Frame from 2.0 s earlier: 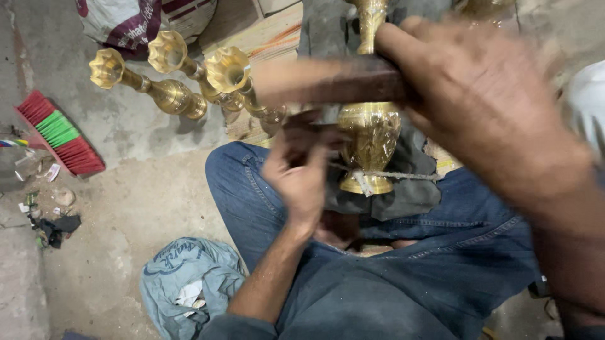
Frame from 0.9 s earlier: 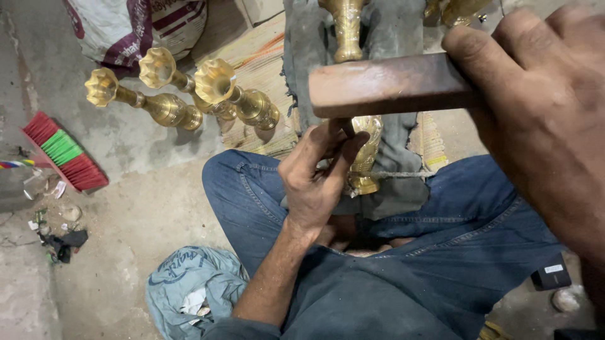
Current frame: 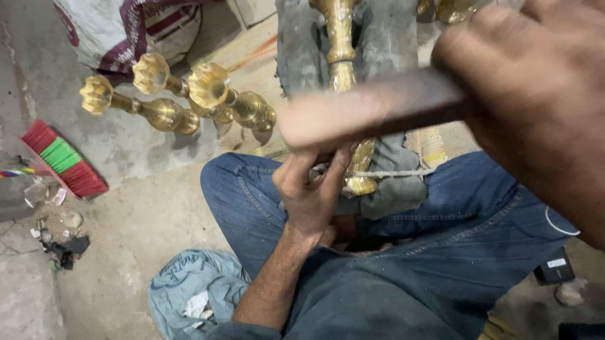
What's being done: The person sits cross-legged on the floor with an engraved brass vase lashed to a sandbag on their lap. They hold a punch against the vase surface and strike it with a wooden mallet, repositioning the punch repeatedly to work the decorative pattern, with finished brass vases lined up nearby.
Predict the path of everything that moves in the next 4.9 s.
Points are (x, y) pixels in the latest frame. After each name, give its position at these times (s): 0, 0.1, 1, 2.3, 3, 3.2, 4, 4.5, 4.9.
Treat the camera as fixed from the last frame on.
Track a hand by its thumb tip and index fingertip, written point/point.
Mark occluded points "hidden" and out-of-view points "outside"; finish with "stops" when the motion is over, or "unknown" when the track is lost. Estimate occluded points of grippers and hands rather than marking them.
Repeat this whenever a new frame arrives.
wooden block mallet: (388, 106) (395, 103) (381, 76) (380, 90) (379, 92) (376, 87) (376, 111) (419, 110) (443, 115)
left hand: (349, 146)/(333, 128) (350, 147)/(334, 129) (350, 145)/(334, 128) (347, 145)/(335, 134) (346, 145)/(332, 130) (342, 148)/(334, 135) (342, 145)/(332, 132) (365, 154)/(361, 133) (372, 160)/(374, 133)
right hand: (459, 101)/(451, 59) (467, 93)/(454, 50) (456, 75)/(445, 45) (437, 81)/(432, 47) (441, 87)/(436, 52) (437, 91)/(438, 63) (443, 95)/(441, 64) (460, 125)/(463, 91) (469, 122)/(485, 94)

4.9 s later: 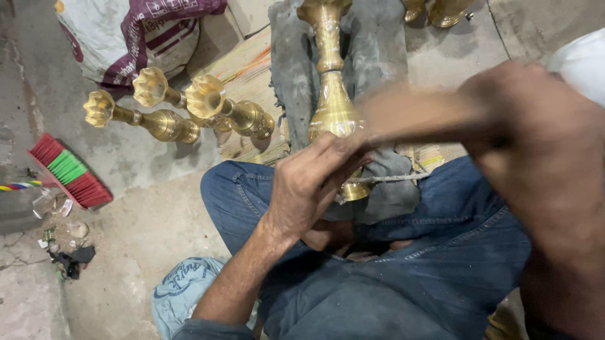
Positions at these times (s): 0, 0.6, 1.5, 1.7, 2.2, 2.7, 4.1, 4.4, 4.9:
wooden block mallet: (435, 115) (526, 80) (412, 62) (347, 96) (395, 58) (384, 22) (376, 13) outside outside
dark metal punch: hidden (367, 139) (255, 136) (270, 135) (296, 102) (306, 81) (328, 75) (330, 80) (332, 79)
engraved brass vase: (337, 111) (337, 111) (337, 111) (319, 121) (329, 117) stops
left hand: (366, 163)/(366, 136) (367, 159)/(361, 127) (270, 137)/(256, 119) (282, 139)/(272, 119) (316, 120)/(303, 90) (319, 101)/(307, 73) (337, 99)/(330, 76) stops
right hand: (461, 122)/(475, 93) (459, 114)/(473, 99) (386, 117)/(407, 65) (338, 145)/(352, 81) (372, 107)/(393, 70) (416, 51)/(416, 8) (412, 20)/outside (403, 25)/outside (429, 36)/(422, 0)

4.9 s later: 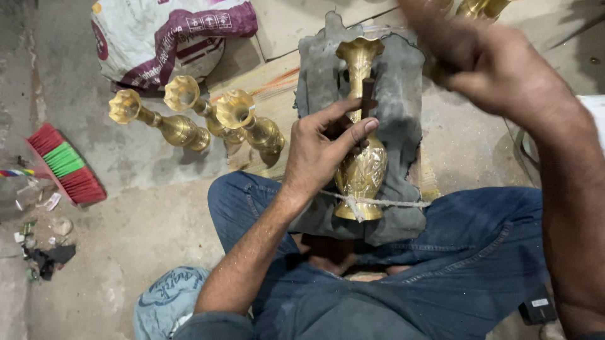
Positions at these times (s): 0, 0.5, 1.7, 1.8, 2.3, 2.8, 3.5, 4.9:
wooden block mallet: (440, 33) (414, 66) (441, 47) (423, 69) (434, 35) (411, 83) (406, 85) (419, 82)
dark metal punch: (366, 109) (366, 108) (372, 109) (370, 106) (359, 109) (364, 113) (359, 127) (375, 113)
left hand: (371, 124)/(361, 106) (373, 127)/(368, 105) (372, 128)/(368, 106) (371, 128)/(369, 105) (364, 126)/(359, 109) (366, 134)/(360, 116) (358, 144)/(358, 121) (377, 131)/(374, 113)
right hand: (443, 85)/(439, 57) (446, 85)/(448, 54) (445, 96)/(450, 67) (437, 91)/(448, 65) (437, 77)/(446, 50) (442, 103)/(443, 77) (434, 89)/(444, 60) (439, 103)/(450, 82)

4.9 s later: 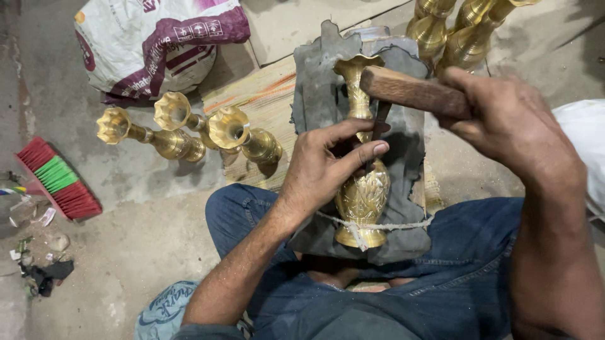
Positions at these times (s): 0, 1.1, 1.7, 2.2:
wooden block mallet: (421, 93) (449, 57) (445, 47) (420, 83)
dark metal punch: (378, 130) (366, 130) (366, 132) (372, 143)
left hand: (381, 150)/(377, 129) (369, 149)/(373, 131) (369, 148)/(376, 131) (372, 160)/(366, 136)
right hand: (442, 115)/(453, 93) (433, 108)/(439, 78) (428, 107)/(434, 79) (432, 113)/(443, 94)

